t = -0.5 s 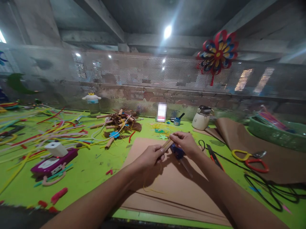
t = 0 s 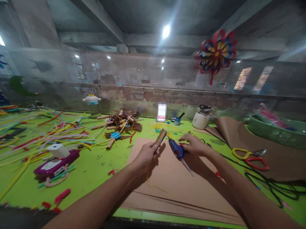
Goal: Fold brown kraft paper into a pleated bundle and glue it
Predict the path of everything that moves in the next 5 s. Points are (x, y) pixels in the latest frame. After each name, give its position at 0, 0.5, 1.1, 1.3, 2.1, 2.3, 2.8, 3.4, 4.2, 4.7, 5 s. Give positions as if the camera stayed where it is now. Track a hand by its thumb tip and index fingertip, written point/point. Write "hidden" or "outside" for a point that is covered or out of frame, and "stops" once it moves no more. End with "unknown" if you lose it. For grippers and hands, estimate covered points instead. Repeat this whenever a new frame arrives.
blue hot glue gun: (177, 150) (177, 144) (171, 142) (173, 139) (174, 137) (174, 137) (178, 135) stops
right hand: (183, 145)/(179, 144) (182, 149)/(179, 144) (177, 145)/(177, 156) (179, 142)/(178, 152) (180, 140)/(179, 150) (180, 140)/(178, 149) (182, 138)/(181, 147) (182, 138)/(181, 145) stops

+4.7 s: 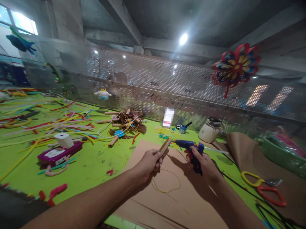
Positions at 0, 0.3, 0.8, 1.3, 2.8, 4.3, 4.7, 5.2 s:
right hand: (193, 149)/(188, 157) (192, 149)/(187, 155) (189, 151)/(182, 159) (190, 151)/(185, 157) (191, 150)/(185, 160) (197, 147)/(191, 154) (187, 154)/(186, 163) (195, 148)/(194, 158)

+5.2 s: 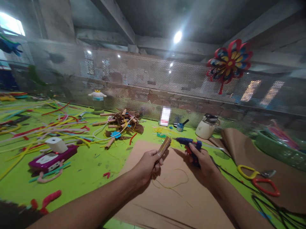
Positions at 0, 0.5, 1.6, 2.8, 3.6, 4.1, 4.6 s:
pleated brown paper bundle tied with yellow string: (163, 149) (160, 150) (177, 162) (174, 169) (170, 179) (172, 173) (172, 167)
blue hot glue gun: (190, 144) (186, 156) (183, 160) stops
left hand: (165, 154)/(163, 158) (161, 153)/(160, 157) (171, 167)/(169, 173) (172, 164)/(173, 178) (176, 172)/(178, 183) (177, 171)/(173, 174) (177, 167)/(175, 172)
right hand: (192, 145)/(191, 155) (185, 165)/(185, 159) (188, 169)/(180, 152) (187, 164)/(183, 163) (182, 172)/(179, 173) (187, 160)/(184, 159) (176, 161)/(179, 163)

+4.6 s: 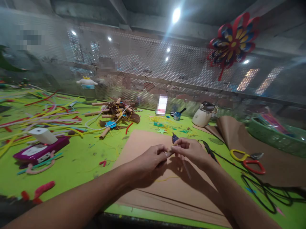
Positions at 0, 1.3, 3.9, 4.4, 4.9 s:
pleated brown paper bundle tied with yellow string: (168, 154) (169, 161) (154, 140) (154, 145) (155, 148)
blue hot glue gun: (177, 142) (177, 142) (177, 142) (178, 150) (189, 152)
left hand: (173, 153)/(171, 158) (161, 139)/(161, 139) (154, 132)/(155, 136) (154, 136)/(155, 141) (156, 140)/(156, 144)
right hand: (172, 148)/(175, 150) (174, 145)/(169, 139) (172, 156)/(169, 154) (183, 155)/(182, 150) (194, 160)/(186, 163)

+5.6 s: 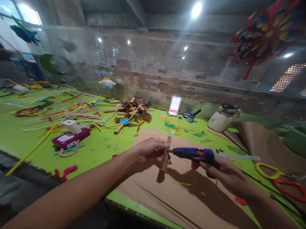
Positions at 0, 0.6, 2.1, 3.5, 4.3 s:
left hand: (170, 146)/(168, 151) (170, 147)/(169, 152) (170, 149)/(168, 155) (171, 151)/(169, 156) (172, 152)/(169, 157)
right hand: (201, 164)/(197, 169) (201, 162)/(197, 168) (202, 167)/(202, 176) stops

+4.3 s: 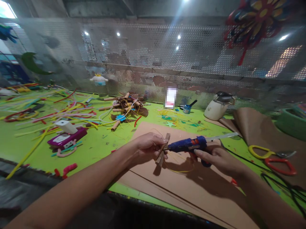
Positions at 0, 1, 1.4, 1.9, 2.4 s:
blue hot glue gun: (190, 146) (188, 154) (190, 148) (188, 153) (187, 151)
right hand: (194, 152)/(195, 163) (192, 162)/(193, 171) (194, 155)/(195, 167) (194, 160)/(192, 169) (192, 158)/(191, 167)

